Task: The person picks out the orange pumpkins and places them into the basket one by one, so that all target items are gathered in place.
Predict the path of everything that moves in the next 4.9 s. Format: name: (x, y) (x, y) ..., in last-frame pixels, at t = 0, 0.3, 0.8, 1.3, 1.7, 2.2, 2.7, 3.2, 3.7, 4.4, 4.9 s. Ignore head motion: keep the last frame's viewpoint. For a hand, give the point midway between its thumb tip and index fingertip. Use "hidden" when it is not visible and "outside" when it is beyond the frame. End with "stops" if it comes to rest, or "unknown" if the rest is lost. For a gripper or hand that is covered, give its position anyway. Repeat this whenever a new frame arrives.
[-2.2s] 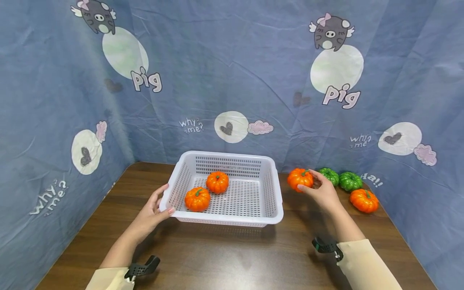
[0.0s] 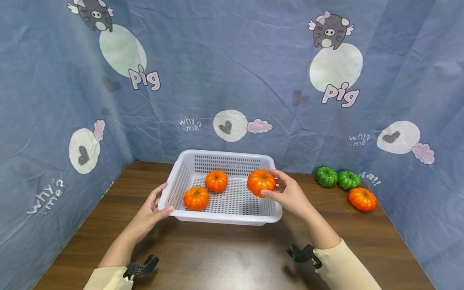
orange pumpkin: (261, 183) (253, 184) (241, 188) (237, 194) (237, 199) stops
right hand: (257, 181) (249, 181) (236, 184) (231, 190) (229, 195) (230, 197) (231, 199) (232, 198) (232, 193) (243, 187) (263, 184)

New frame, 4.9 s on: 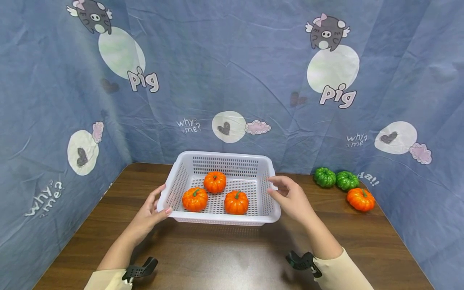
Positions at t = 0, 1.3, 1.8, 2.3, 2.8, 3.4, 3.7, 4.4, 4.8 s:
right hand: (261, 185) (317, 188) (332, 191) (348, 195) (358, 197) stops

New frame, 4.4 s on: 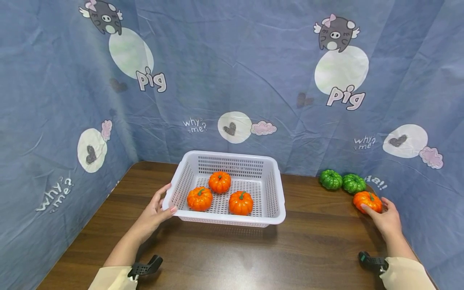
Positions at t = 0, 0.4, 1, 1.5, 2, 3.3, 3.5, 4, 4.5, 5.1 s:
orange pumpkin: (368, 203) (368, 204) (368, 204) (368, 207) (363, 207) (327, 194) (318, 190) (297, 182) (283, 175) (265, 169)
right hand: (366, 200) (365, 200) (365, 202) (364, 203) (359, 204) (323, 192) (315, 187) (293, 179) (278, 172) (260, 166)

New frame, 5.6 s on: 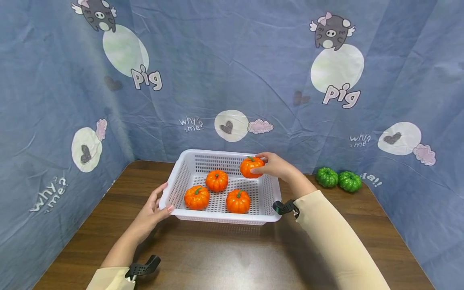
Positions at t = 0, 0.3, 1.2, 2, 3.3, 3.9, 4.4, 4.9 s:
orange pumpkin: (252, 168) (248, 170) (245, 179) stops
right hand: (246, 163) (242, 166) (238, 175) (238, 178) (241, 170) (251, 173) (259, 177) (271, 183)

